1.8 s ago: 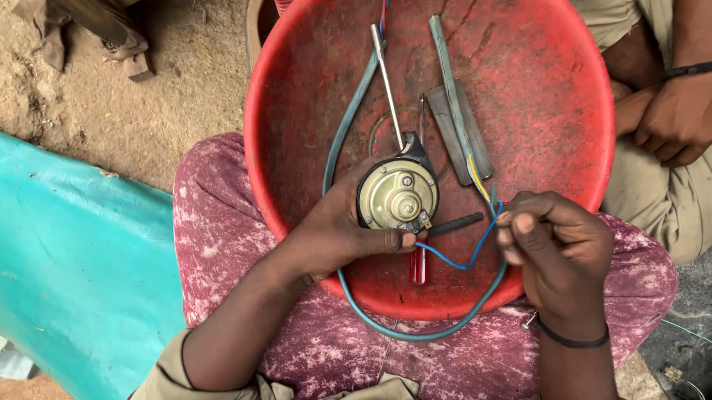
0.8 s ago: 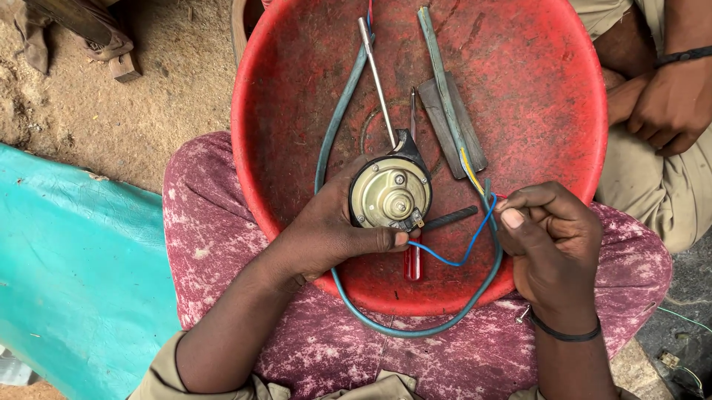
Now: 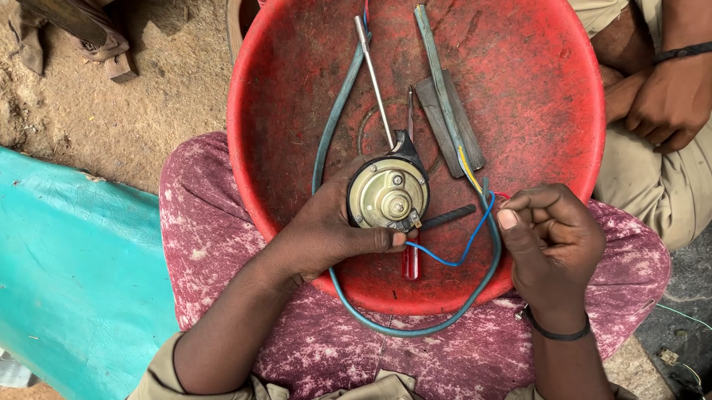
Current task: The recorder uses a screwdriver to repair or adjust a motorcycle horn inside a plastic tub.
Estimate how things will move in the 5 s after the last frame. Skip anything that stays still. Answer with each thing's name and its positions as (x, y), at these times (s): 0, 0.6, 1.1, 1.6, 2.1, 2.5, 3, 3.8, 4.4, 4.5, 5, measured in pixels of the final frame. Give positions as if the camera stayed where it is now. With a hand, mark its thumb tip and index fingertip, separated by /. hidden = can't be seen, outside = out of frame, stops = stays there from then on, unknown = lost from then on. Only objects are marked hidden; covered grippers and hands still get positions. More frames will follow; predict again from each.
brass and black motorcycle horn: (387, 193) (390, 194) (394, 197) (395, 198) (396, 199) (384, 180) (369, 172) (382, 173) (377, 168) stops
red-handled screwdriver: (411, 236) (411, 236) (411, 236) (411, 236) (411, 236) (411, 236) (524, 148) (512, 252) stops
red wire: (503, 197) (487, 222) (473, 244) (472, 243) (466, 238) (519, 219) stops
blue wire: (457, 263) (456, 267) (444, 268) (445, 269) (446, 270) (436, 259) (452, 229) (457, 251) (456, 242) stops
left hand: (403, 244)/(405, 169) (405, 243)/(407, 169) (410, 247)/(411, 171) (408, 249)/(412, 172) (410, 252)/(414, 170) (405, 228)/(387, 143) (395, 215)/(373, 138) (395, 214)/(371, 144) (389, 205)/(364, 146) stops
right hand: (504, 212)/(513, 212) (473, 235)/(465, 202) (444, 243)/(452, 243) (444, 243)/(458, 245) (435, 237)/(443, 240) (431, 230)/(433, 231) (495, 191)/(500, 176) (530, 297)/(553, 267) (531, 298)/(550, 268) stops

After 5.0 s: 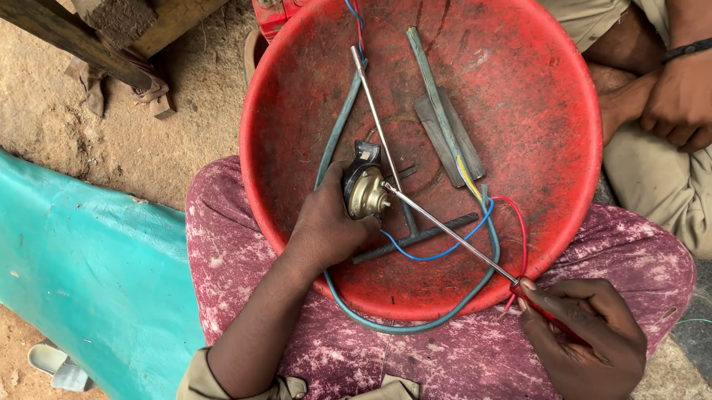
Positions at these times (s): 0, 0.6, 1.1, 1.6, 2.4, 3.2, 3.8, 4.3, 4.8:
brass and black motorcycle horn: (365, 189) (365, 190) (362, 194) (366, 200) (364, 196) (368, 193) (382, 202) stops
red-handled screwdriver: (489, 262) (489, 265) (491, 254) (490, 260) (480, 189) (465, 173) stops
blue wire: (439, 256) (439, 253) (436, 252) (435, 256) (465, 306) (432, 274) (410, 252) (437, 270) (445, 271)
left hand: (375, 224)/(350, 170) (372, 224)/(352, 162) (369, 224)/(351, 165) (364, 231)/(350, 174) (377, 233)/(362, 179) (378, 225)/(375, 181) (394, 238)/(389, 189) (389, 241)/(392, 198) (393, 236)/(396, 202)
right hand: (527, 312)/(538, 284) (525, 313)/(532, 285) (544, 297)/(544, 269) (571, 327)/(532, 281) (500, 269)/(493, 236) (409, 296)/(404, 282) (409, 261)/(409, 247) (512, 246)/(509, 233) (503, 330)/(497, 302)

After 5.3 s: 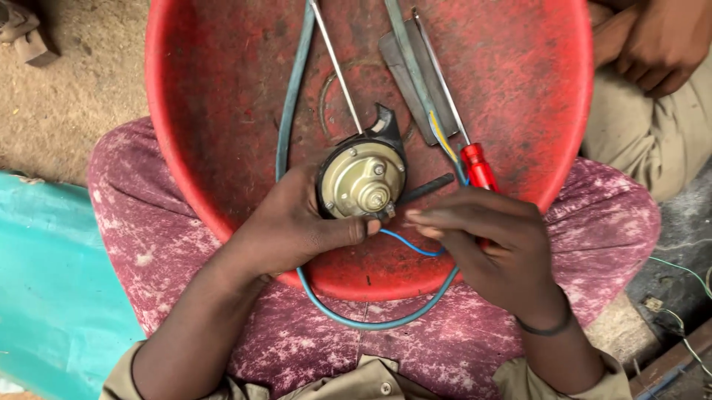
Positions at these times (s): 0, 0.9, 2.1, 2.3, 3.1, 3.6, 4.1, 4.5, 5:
brass and black motorcycle horn: (363, 177) (364, 179) (368, 183) (369, 182) (343, 162) (332, 161) (340, 170) (339, 169) (332, 158)
red-handled screwdriver: (459, 122) (459, 122) (459, 122) (459, 122) (459, 122) (488, 227) (478, 258) (477, 258) (478, 248)
red wire: (445, 228) (433, 216) (430, 222) (430, 221) (454, 235) stops
blue wire: (423, 251) (407, 243) (406, 243) (406, 242) (415, 242) (414, 238) (414, 243) (414, 241) (414, 230)
left hand: (379, 230)/(384, 166) (381, 236)/(386, 157) (383, 240)/(383, 160) (383, 239)/(384, 165) (365, 210)/(351, 149) (348, 203)/(327, 148) (349, 208)/(330, 154) (349, 205)/(329, 157) (340, 200)/(310, 136)
right hand: (435, 222)/(418, 213) (399, 223)/(404, 223) (401, 227)/(409, 228) (402, 225)/(408, 226) (460, 183)/(481, 142) (525, 267)/(547, 240) (504, 299)/(526, 283) (503, 304)/(523, 288) (523, 300)/(510, 282)

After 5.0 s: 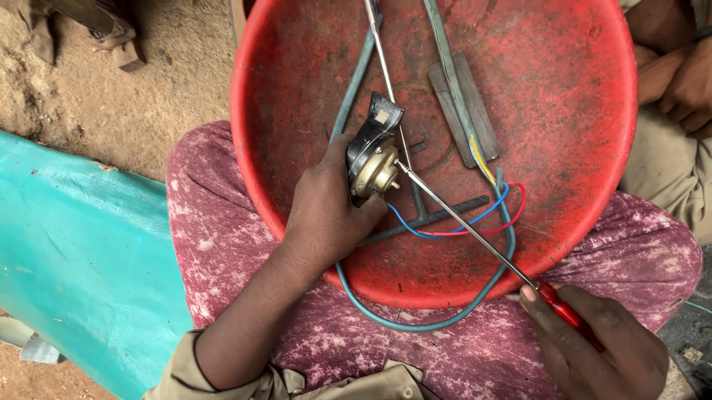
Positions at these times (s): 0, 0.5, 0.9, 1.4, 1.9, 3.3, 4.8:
brass and black motorcycle horn: (374, 160) (380, 163) (387, 165) (388, 166) (394, 171) (397, 184) (399, 187)
red-handled screwdriver: (503, 259) (516, 256) (516, 269) (515, 274) (584, 248) (484, 228) (455, 230)
red wire: (510, 223) (510, 223) (510, 223) (510, 223) (510, 223) (466, 236) (498, 193)
blue wire: (444, 234) (448, 236) (451, 238) (449, 240) (456, 248) (447, 259) (439, 259)
left hand: (376, 199)/(356, 138) (375, 200)/(359, 146) (381, 204)/(363, 160) (385, 205)/(370, 153) (394, 208)/(378, 151) (408, 236)/(423, 168) (404, 242)/(421, 178)
right hand: (543, 315)/(533, 294) (563, 308)/(562, 281) (573, 311)/(564, 295) (564, 319)/(574, 294) (646, 325)/(645, 294) (447, 236)/(459, 230) (431, 239)/(439, 229)

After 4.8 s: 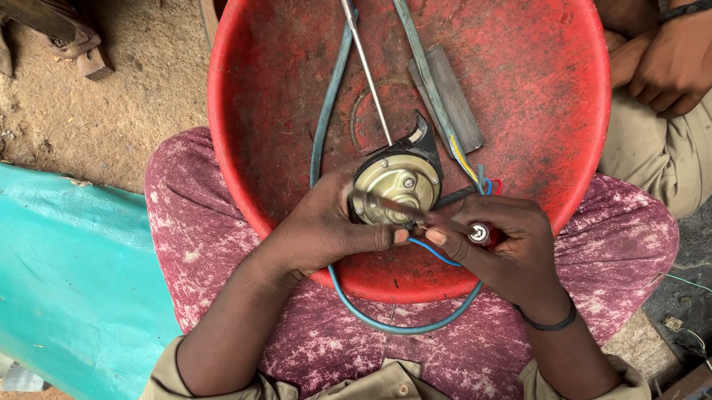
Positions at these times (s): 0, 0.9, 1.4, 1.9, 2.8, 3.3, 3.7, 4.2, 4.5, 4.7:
brass and black motorcycle horn: (396, 187) (394, 185) (392, 184) (346, 147) (333, 141) (339, 138) (346, 140) (356, 141) (343, 140) (350, 144)
red-handled screwdriver: (456, 227) (454, 223) (473, 211) (493, 203) (482, 207) (512, 221) (521, 231) (530, 233) (536, 228) (511, 192)
red wire: (496, 188) (494, 186) (437, 226) (487, 215) (487, 215) (487, 215) (487, 215) (487, 215) (487, 215) (462, 219)
blue wire: (441, 257) (439, 255) (441, 254) (435, 232) (430, 221) (434, 220) (440, 223) (440, 226) (437, 221) (437, 227)
left hand: (405, 242)/(417, 176) (403, 238)/(415, 174) (405, 234)/(411, 164) (374, 189)/(358, 131) (363, 177)/(340, 124) (367, 176)/(338, 125) (369, 179)/(335, 122) (371, 179)/(338, 118) (372, 179)/(348, 119) (377, 186)/(361, 118)
right hand: (431, 237)/(438, 226) (433, 238)/(441, 229) (439, 231)/(444, 216) (520, 229)/(539, 205) (538, 234)/(541, 210) (580, 261)/(558, 227) (572, 276)/(573, 230) (581, 285)/(571, 236) (569, 268)/(572, 233) (481, 224)/(485, 199)

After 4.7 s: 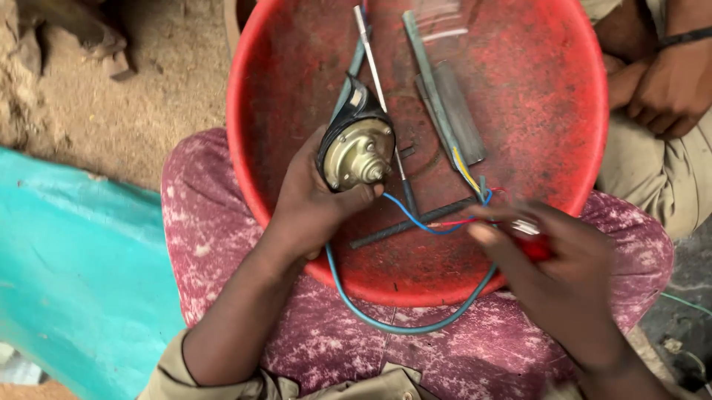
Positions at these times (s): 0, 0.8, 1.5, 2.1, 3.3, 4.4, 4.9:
brass and black motorcycle horn: (357, 150) (376, 170) (379, 172) (384, 178) (380, 174) (314, 130) (315, 132)
red-handled screwdriver: (506, 200) (464, 155) (453, 150) (448, 146) (450, 152) (480, 210) (480, 213)
red wire: (458, 222) (446, 206) (435, 210) (455, 217) (446, 208) (510, 205) (510, 205)
blue wire: (436, 231) (443, 249) (444, 248) (442, 253) (443, 251) (421, 203) (421, 205)
left hand: (380, 190)/(368, 127) (395, 213)/(396, 161) (395, 215)/(397, 164) (398, 225)/(402, 164) (399, 218)/(391, 157) (346, 162)/(321, 124) (347, 163)/(319, 125)
right hand: (478, 230)/(482, 207) (458, 209)/(464, 206) (449, 214)/(454, 212) (429, 220)/(454, 224) (449, 221)/(461, 211) (515, 247)/(537, 221) (517, 254)/(531, 222)

